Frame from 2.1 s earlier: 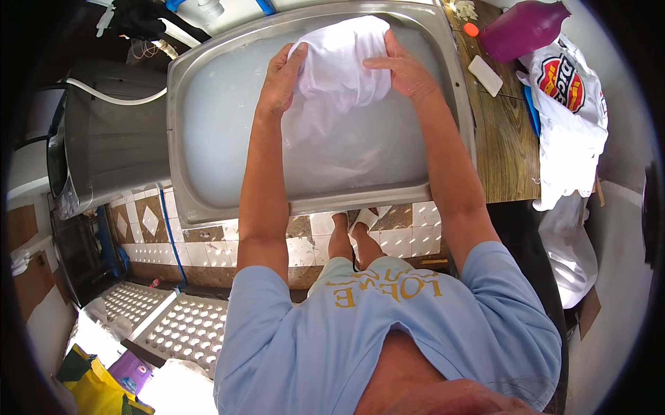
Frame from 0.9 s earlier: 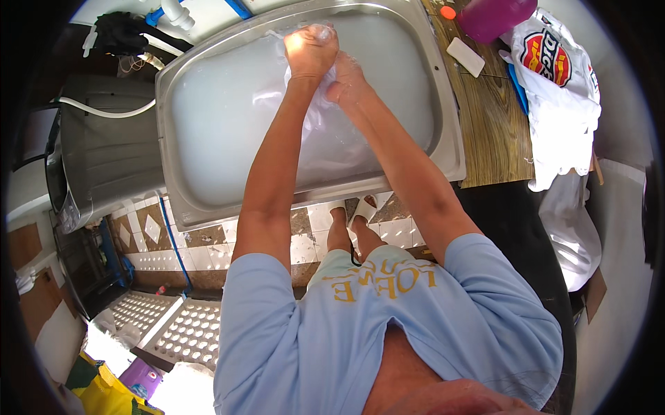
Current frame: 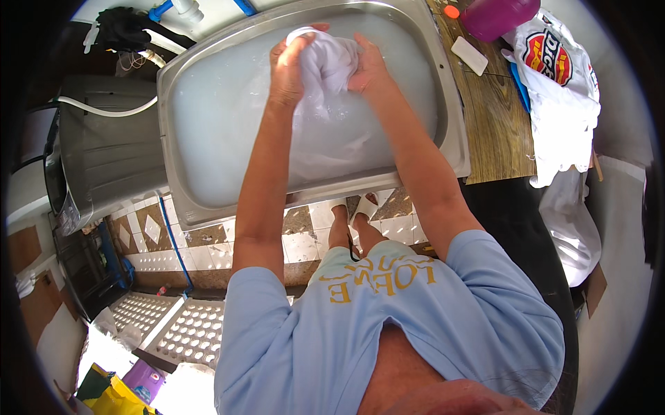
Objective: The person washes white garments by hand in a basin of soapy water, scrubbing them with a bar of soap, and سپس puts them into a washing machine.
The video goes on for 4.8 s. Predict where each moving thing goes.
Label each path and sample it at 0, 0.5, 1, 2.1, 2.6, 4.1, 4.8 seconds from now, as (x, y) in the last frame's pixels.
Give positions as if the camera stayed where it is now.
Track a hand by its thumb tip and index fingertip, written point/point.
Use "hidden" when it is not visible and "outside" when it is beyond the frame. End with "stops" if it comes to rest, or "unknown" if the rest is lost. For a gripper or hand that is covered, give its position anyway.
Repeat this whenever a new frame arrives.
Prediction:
white T-shirt with logo: (326, 67) (301, 86) (331, 68) (330, 88) (341, 78) (347, 88) (336, 75)
left hand: (310, 36)/(324, 31) (357, 48)/(349, 55) (326, 75)/(307, 74) (343, 41)/(330, 53) (314, 86)/(304, 71) (324, 70)/(320, 60) (296, 49)/(296, 51)
right hand: (348, 37)/(332, 37) (346, 39)/(331, 43) (350, 44)/(361, 43) (346, 35)/(331, 40) (355, 49)/(355, 46) (373, 62)/(378, 57) (393, 53)/(393, 51)

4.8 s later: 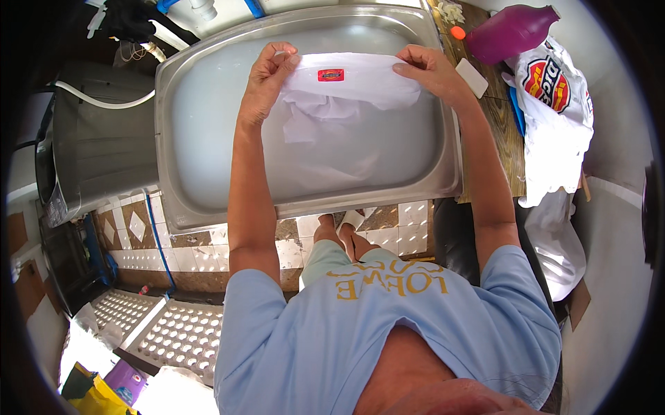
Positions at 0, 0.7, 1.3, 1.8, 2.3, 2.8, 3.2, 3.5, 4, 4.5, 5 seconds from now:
white T-shirt with logo: (338, 88) (332, 94) (325, 92) (332, 84) (329, 83) (333, 85) (309, 105) (311, 103) (353, 80) (310, 88) (339, 70)
left hand: (301, 59)/(300, 60) (297, 73)/(298, 66) (286, 51)/(290, 51) (294, 51)/(296, 48) (309, 47)/(312, 54) (321, 42)/(331, 49) (385, 69)/(367, 81) (382, 53)/(370, 69) (314, 72)/(312, 69) (372, 54)/(353, 67) (322, 20)/(305, 24)
right hand: (396, 70)/(396, 68) (383, 75)/(385, 64) (375, 66)/(370, 73) (410, 44)/(390, 38) (360, 53)/(365, 43) (368, 45)/(349, 48) (354, 60)/(344, 62) (353, 58)/(343, 61) (429, 51)/(413, 38) (348, 53)/(338, 58) (410, 37)/(393, 37)

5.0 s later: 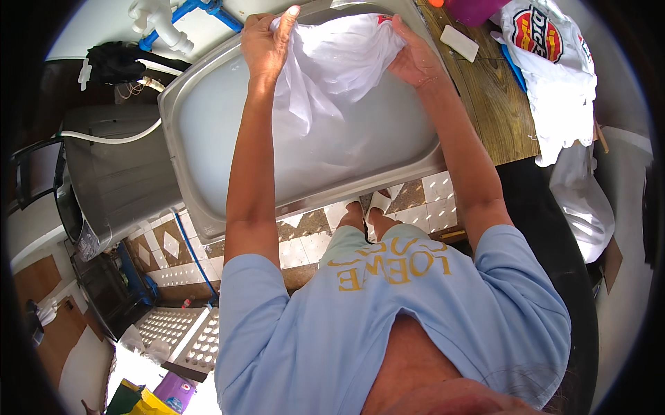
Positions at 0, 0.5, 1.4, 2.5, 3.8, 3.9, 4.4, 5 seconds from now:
white T-shirt with logo: (330, 62) (343, 68) (335, 62) (334, 69) (309, 80) (336, 84) (321, 87) (314, 98)
left hand: (303, 18)/(288, 25) (317, 52)/(327, 41) (281, 43)/(280, 61) (295, 75)/(285, 83) (386, 50)/(369, 58) (361, 46)/(340, 48) (285, 77)/(281, 78) (257, 114)/(243, 109)
right hand: (390, 16)/(374, 20) (400, 34)/(392, 35) (396, 31)/(381, 30) (378, 46)/(374, 32) (368, 40)/(353, 41) (355, 36)/(347, 45) (334, 153)/(344, 140) (357, 90)/(353, 79)

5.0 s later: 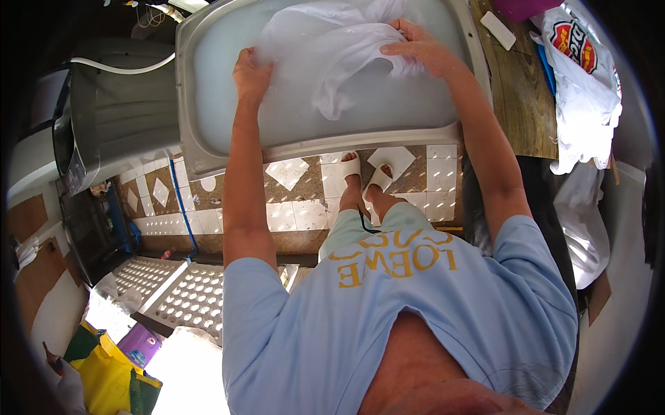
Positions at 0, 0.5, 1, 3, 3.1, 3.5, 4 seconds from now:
white T-shirt with logo: (338, 50) (327, 43) (319, 47) hidden (349, 6) (359, 40) (340, 45)
left hand: (274, 59)/(260, 52) (339, 92)/(319, 90) (251, 30)/(255, 35) unknown
right hand: (384, 48)/(381, 38) (402, 50)/(403, 53) (381, 25)/(379, 26) unknown

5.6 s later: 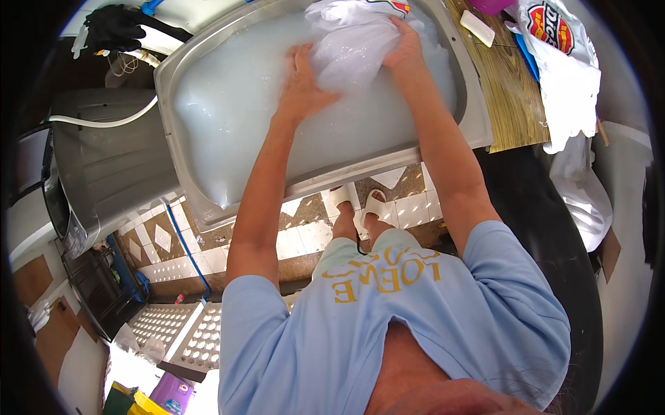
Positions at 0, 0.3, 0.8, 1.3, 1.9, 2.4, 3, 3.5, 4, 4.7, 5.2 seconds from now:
white T-shirt with logo: (353, 44) (361, 31) (359, 36) (370, 39) (363, 67) (359, 75) (355, 60) (357, 18) outside (340, 19) (344, 0)
left hand: (341, 91)/(306, 45) (333, 38)/(311, 21) (364, 17)/(350, 15) (336, 50)/(326, 39) (350, 45)/(340, 36) (323, 56)/(314, 47) (293, 3)/(302, 2) (360, 57)/(282, 6) (326, 11)/outside (339, 90)/(279, 38) outside
right hand: (378, 16)/(368, 15) (365, 25)/(358, 28) (365, 17)/(348, 14) (362, 60)/(369, 54) (400, 41)/(405, 45) (390, 30)/(402, 34) (397, 11)/(401, 3) outside unknown

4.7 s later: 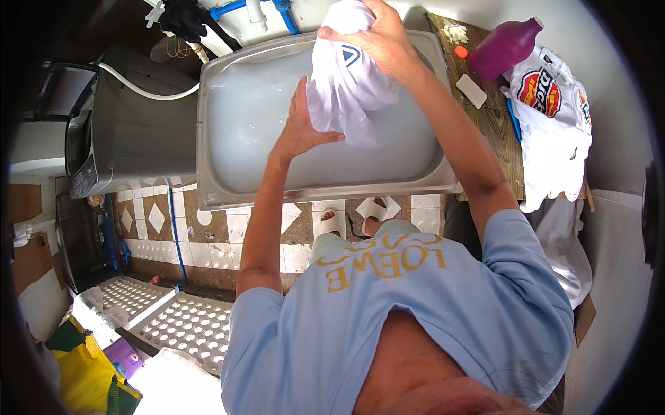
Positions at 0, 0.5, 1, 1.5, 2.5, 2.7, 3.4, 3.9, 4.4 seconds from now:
white T-shirt with logo: (348, 73) (361, 55) (353, 94) (369, 92) (352, 119) (302, 123) (125, 280) (111, 281) (106, 282)
left hand: (342, 126)/(308, 73) (339, 40)/(319, 27) (340, 130)/(318, 94) (358, 83)/(350, 82) (390, 135)/(391, 131) (341, 156)/(339, 147) (104, 293)/(106, 291) (107, 315)/(110, 312) (106, 325)/(109, 322)
right hand: (318, 38)/(336, 9) (442, 56)/(410, 47) (421, 59)/(379, 50) (392, 56)/(364, 68) (324, 118)/(334, 111) (274, 112)/(292, 104) (128, 267)/(127, 260) (98, 252)/(102, 250) (90, 244)/(94, 241)

